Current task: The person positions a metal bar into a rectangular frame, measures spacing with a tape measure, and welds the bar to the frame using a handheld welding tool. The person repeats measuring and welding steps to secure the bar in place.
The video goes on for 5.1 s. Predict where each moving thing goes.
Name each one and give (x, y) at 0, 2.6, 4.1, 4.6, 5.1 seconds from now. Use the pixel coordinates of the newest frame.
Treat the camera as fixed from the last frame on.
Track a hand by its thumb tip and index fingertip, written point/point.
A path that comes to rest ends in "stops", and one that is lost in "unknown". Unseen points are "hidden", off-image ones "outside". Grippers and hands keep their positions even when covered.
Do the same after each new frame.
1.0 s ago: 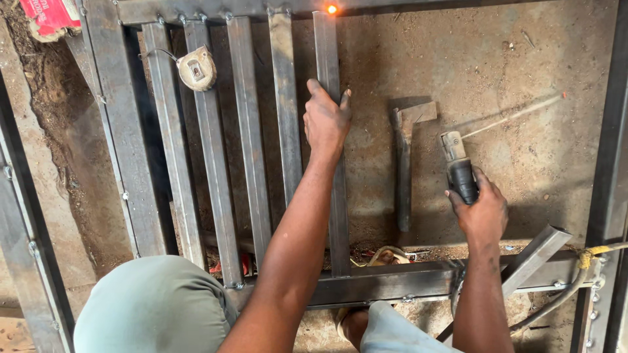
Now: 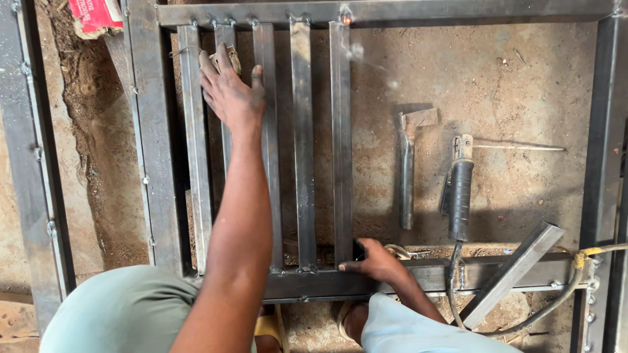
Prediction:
square steel bar: (341, 147) (351, 140) (344, 135) (349, 127) (348, 126)
tape measure: (226, 61) hidden (235, 34) (240, 35) (241, 29)
left hand: (255, 71)/(218, 46) (250, 47)/(238, 50) (253, 43)/(254, 30) stops
right hand: (341, 269)/(347, 249) (342, 264)/(349, 252) (333, 141)/(341, 155) (336, 130)/(349, 131) (326, 144)/(341, 142)

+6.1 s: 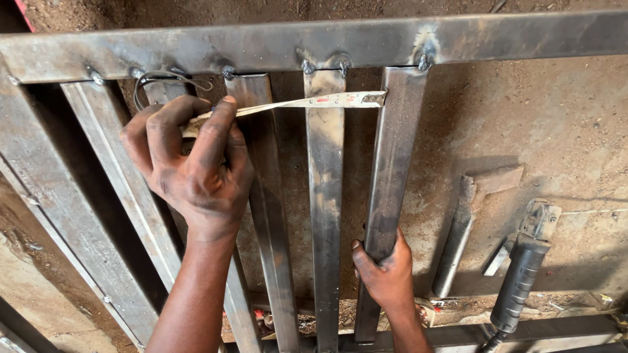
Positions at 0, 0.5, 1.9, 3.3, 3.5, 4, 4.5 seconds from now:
square steel bar: (386, 204) (382, 216) (365, 241) (376, 218) (368, 224) (377, 241) (369, 256)
tape measure: (193, 126) (197, 130) (183, 153) (177, 146) (177, 147) (177, 142) (182, 147)
left hand: (226, 127)/(232, 111) (228, 140)/(234, 119) (226, 154)/(222, 144) (218, 150)/(215, 141) (218, 147)/(214, 139) (212, 139)/(208, 133) (215, 145)/(213, 131)
right hand: (358, 247)/(367, 237) (357, 250)/(369, 229) (346, 251)/(359, 231) (356, 237)/(367, 216) (348, 248)/(358, 224) (347, 263)/(376, 225) (345, 268)/(356, 237)

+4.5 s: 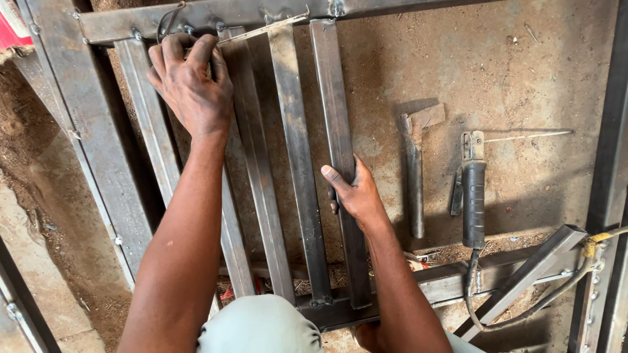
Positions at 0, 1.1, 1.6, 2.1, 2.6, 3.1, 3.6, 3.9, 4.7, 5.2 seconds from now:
square steel bar: (342, 165) (345, 154) (345, 148) stops
left hand: (214, 56)/(213, 41) (216, 63)/(218, 48) stops

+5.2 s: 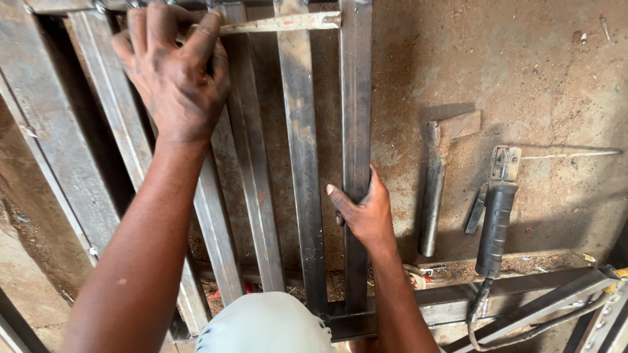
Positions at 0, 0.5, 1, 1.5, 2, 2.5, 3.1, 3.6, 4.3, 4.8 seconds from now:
tape measure: (185, 34) (199, 48) (190, 32) (189, 37) (183, 32) (184, 34) (187, 34) (190, 36) (189, 29) (184, 30)
left hand: (213, 53)/(216, 22) (197, 46)/(202, 25) (210, 49)/(211, 35) (208, 44)/(211, 37) (206, 40)/(210, 26) (209, 35)/(207, 16) (214, 37)/(211, 17) (216, 35)/(211, 27) (219, 36)/(212, 30) (212, 33)/(206, 21)
right hand: (332, 185)/(347, 169) (338, 182)/(352, 161) (336, 180)/(350, 161) (333, 180)/(346, 159) (334, 184)/(350, 153) (329, 183)/(342, 157) (332, 183)/(351, 153) (331, 181)/(343, 157) (332, 178)/(348, 153) (333, 179)/(347, 151)

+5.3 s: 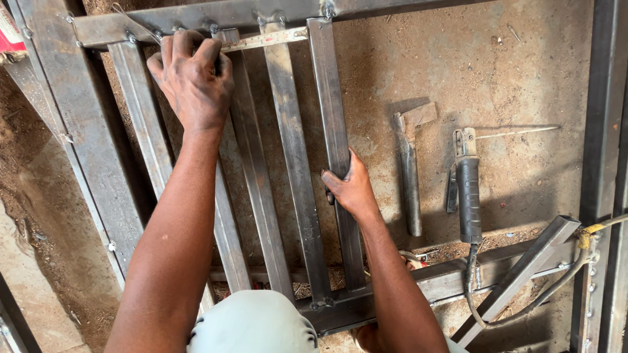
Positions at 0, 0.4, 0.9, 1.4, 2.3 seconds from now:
square steel bar: (338, 154) (337, 153) (337, 154) (335, 154) (359, 166)
tape measure: (199, 53) (199, 52) (197, 50) (198, 53) (205, 66)
left hand: (222, 59)/(217, 51) (221, 58)/(218, 50) (218, 57)/(217, 49) (221, 57)/(217, 49) (240, 57)/(191, 20)
right hand: (325, 173)/(336, 147) (322, 173)/(334, 149) (320, 172)/(331, 149) (322, 172)/(332, 147) (339, 173)/(351, 157)

